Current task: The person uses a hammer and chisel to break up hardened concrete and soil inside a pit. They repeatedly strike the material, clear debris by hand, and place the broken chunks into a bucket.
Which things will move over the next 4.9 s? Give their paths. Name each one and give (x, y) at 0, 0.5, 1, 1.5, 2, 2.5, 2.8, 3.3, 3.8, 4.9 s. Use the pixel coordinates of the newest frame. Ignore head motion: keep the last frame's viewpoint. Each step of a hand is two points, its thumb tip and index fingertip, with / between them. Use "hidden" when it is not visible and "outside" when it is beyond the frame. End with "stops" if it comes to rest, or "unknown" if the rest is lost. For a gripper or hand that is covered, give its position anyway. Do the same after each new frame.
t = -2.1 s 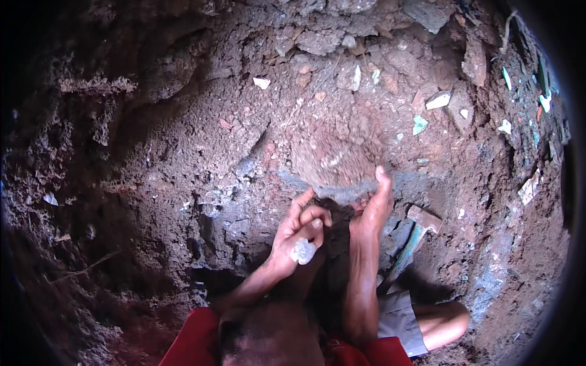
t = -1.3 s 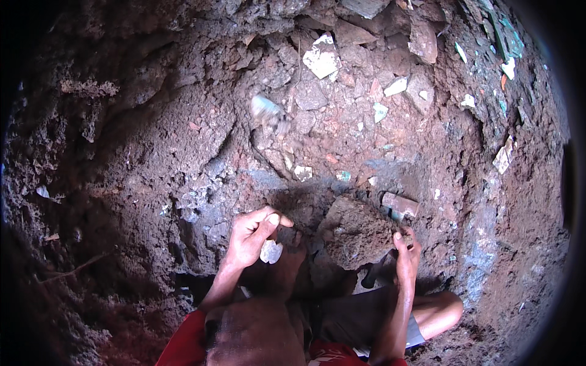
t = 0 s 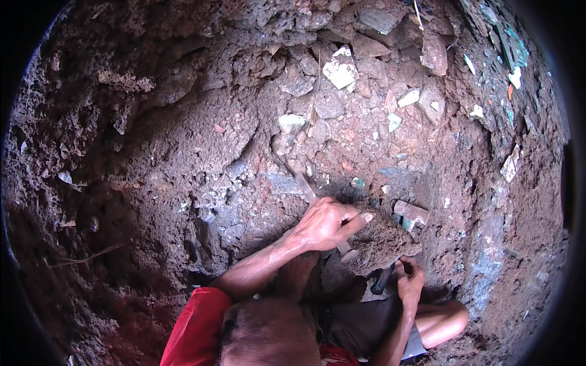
hammer with teal handle: (406, 224) (407, 226) (459, 217) (451, 183) (412, 194) (414, 181) (548, 169) (530, 179) (508, 182) (516, 188)
steel chisel: (323, 217) (347, 194) (344, 168) (341, 167) (336, 155) (342, 158) (342, 158) (344, 160) (341, 159) (339, 160)
left hand: (367, 219)/(348, 227) (378, 181)/(368, 187) (368, 146)/(359, 156) (358, 141)/(353, 145) (348, 134)/(347, 146) (355, 137)/(352, 148) (352, 137)/(349, 146) stops
right hand: (399, 264)/(404, 261) (394, 265)/(397, 260) (451, 242)/(454, 237) (448, 208)/(447, 206) (412, 227)/(417, 213) (419, 214)/(427, 193) (520, 186)/(524, 178) (508, 205)/(510, 190) (496, 224)/(503, 198) (501, 230)/(506, 211)

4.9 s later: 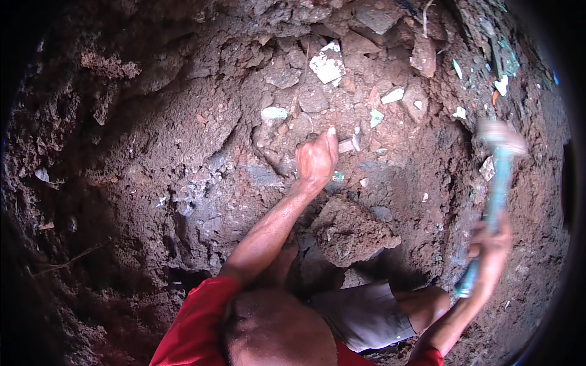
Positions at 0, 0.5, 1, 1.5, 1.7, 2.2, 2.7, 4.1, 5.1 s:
hammer with teal handle: (498, 190) (447, 192) (431, 198) (403, 200) (486, 184) (419, 197) (437, 238) (413, 241) (400, 203)
steel chisel: (322, 153) (324, 151) (325, 152) (324, 155) (325, 155) (322, 184) (258, 204) (248, 248) (246, 213)
small blue-gray concrete chunk: (263, 176) (263, 176) (263, 176) (263, 176) (263, 176) (267, 179) (284, 195) (293, 207) (293, 207)
left hand: (334, 133)/(331, 139) (331, 132)/(328, 143) (333, 138)/(329, 146) (337, 135)/(332, 147) (339, 136)/(333, 148) (339, 164)/(332, 176) (257, 176)/(259, 200) (257, 226)/(249, 246) (237, 189)/(244, 216)
right hand: (481, 228)/(486, 210) (445, 231)/(448, 213) (430, 235)/(437, 213) (409, 230)/(409, 216) (464, 211)/(466, 202) (410, 237)/(414, 214) (415, 275)/(428, 255) (397, 272)/(403, 258) (424, 232)/(429, 213)

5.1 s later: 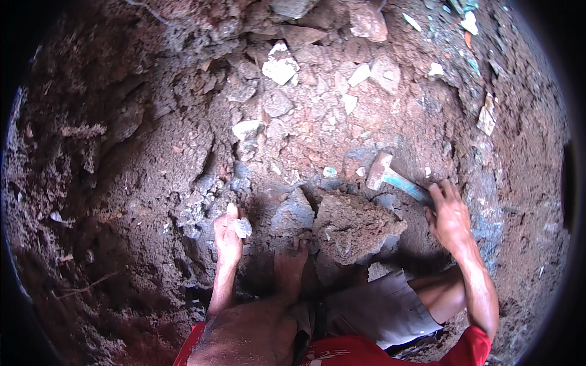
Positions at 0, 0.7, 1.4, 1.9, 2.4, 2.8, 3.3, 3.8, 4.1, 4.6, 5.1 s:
steel chisel: (241, 227) (252, 157) (216, 188) (227, 234) (239, 204) (223, 219) (325, 101) (362, 141) (328, 83) (345, 81) (316, 100)
left hand: (227, 207)/(241, 230) (234, 155)/(256, 174) (197, 175)/(217, 196) (217, 211)/(225, 226) (210, 203)/(233, 213) (209, 203)/(226, 221) (263, 73)/(336, 105) (361, 129)/(367, 146) (350, 66)/(352, 92) (347, 47)/(352, 81) (310, 63)/(309, 103)
right hand: (434, 208)/(434, 186) (421, 222)/(422, 203) (427, 217)/(427, 195) (425, 216)/(424, 194) (430, 217)/(429, 193) (437, 213)/(438, 191) (422, 196)/(423, 181) (415, 203)/(413, 181) (417, 202)/(414, 196) (411, 212)/(412, 196) (412, 213)/(414, 195)

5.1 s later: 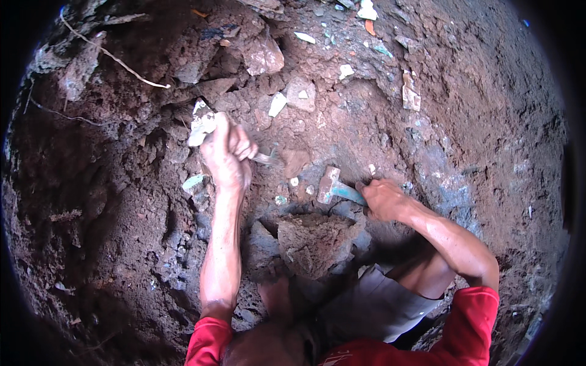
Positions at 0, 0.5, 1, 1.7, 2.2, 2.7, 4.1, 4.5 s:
hammer with teal handle: (342, 190) (342, 190) (343, 188) (346, 188) (315, 178) (322, 174) (357, 196) (362, 192)
steel chisel: (233, 146) (271, 155) (288, 171) (276, 166) (240, 141) hidden (271, 164) (260, 162)
left hand: (218, 116)/(229, 150) (290, 141)/(279, 162) (306, 148)/(306, 157) (293, 152)/(290, 161) (264, 119)/(268, 131) (253, 116)/(255, 114) (286, 138)/(291, 154) (258, 132)/(265, 167)
right hand: (372, 211)/(368, 194) (372, 210)/(370, 194) (370, 209)/(370, 194) (371, 209)/(369, 195) (339, 197)/(338, 190) (342, 196)/(340, 191) (391, 222)/(387, 205) (396, 214)/(391, 197)

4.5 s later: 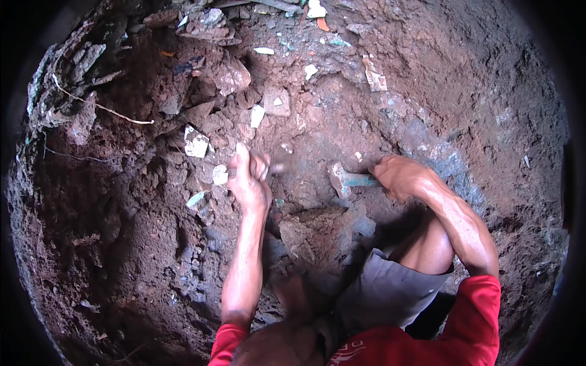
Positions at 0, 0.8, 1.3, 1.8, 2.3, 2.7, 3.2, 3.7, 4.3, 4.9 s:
hammer with teal handle: (353, 180) (348, 180) (490, 27) (350, 113) (344, 117) (490, 16) (395, 139) (412, 163) (423, 155) (334, 155)
steel chisel: (245, 172) (290, 136) (290, 117) (308, 115) (306, 109) (302, 113) (315, 159) (295, 164) (256, 147) (287, 147)
left hand: (238, 147)/(252, 176) (302, 119)/(301, 133) (299, 108)/(299, 121) (316, 117)/(312, 115) (317, 106)/(312, 117) (314, 109)/(312, 118) (337, 149)/(334, 165) (311, 154)/(312, 158) (268, 131)/(270, 139) (295, 136)/(291, 134)
right hand: (390, 193)/(382, 179) (380, 191)/(377, 179) (491, 111)/(505, 79) (387, 164)/(391, 144) (357, 146)/(369, 142) (443, 33)/(427, 58) (398, 163)/(405, 175) (412, 192)/(416, 201) (426, 198)/(422, 201) (355, 189)/(363, 187)

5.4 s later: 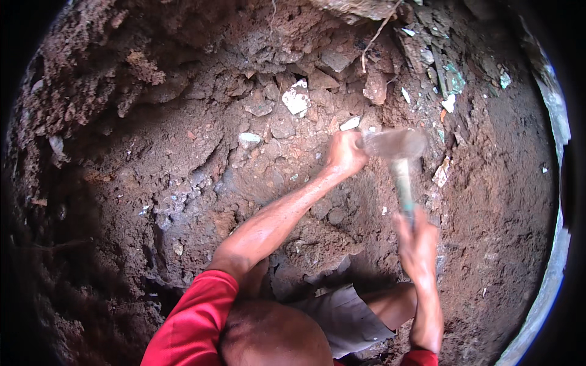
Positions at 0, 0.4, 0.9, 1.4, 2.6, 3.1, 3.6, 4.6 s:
hammer with teal handle: (403, 183) (523, 263) (515, 186) (439, 174) (495, 186) (420, 177) (396, 179) (555, 251)
steel chisel: (363, 142) (359, 148) (353, 145) (347, 142) (356, 137) (338, 134) (348, 146) (363, 144)
left hand: (369, 136)/(357, 141) (367, 150)/(358, 156) (363, 149)/(356, 151) (354, 149)/(349, 145) (359, 138)/(356, 140) (347, 140)/(346, 137) (357, 155)/(354, 155) (369, 154)/(365, 149)

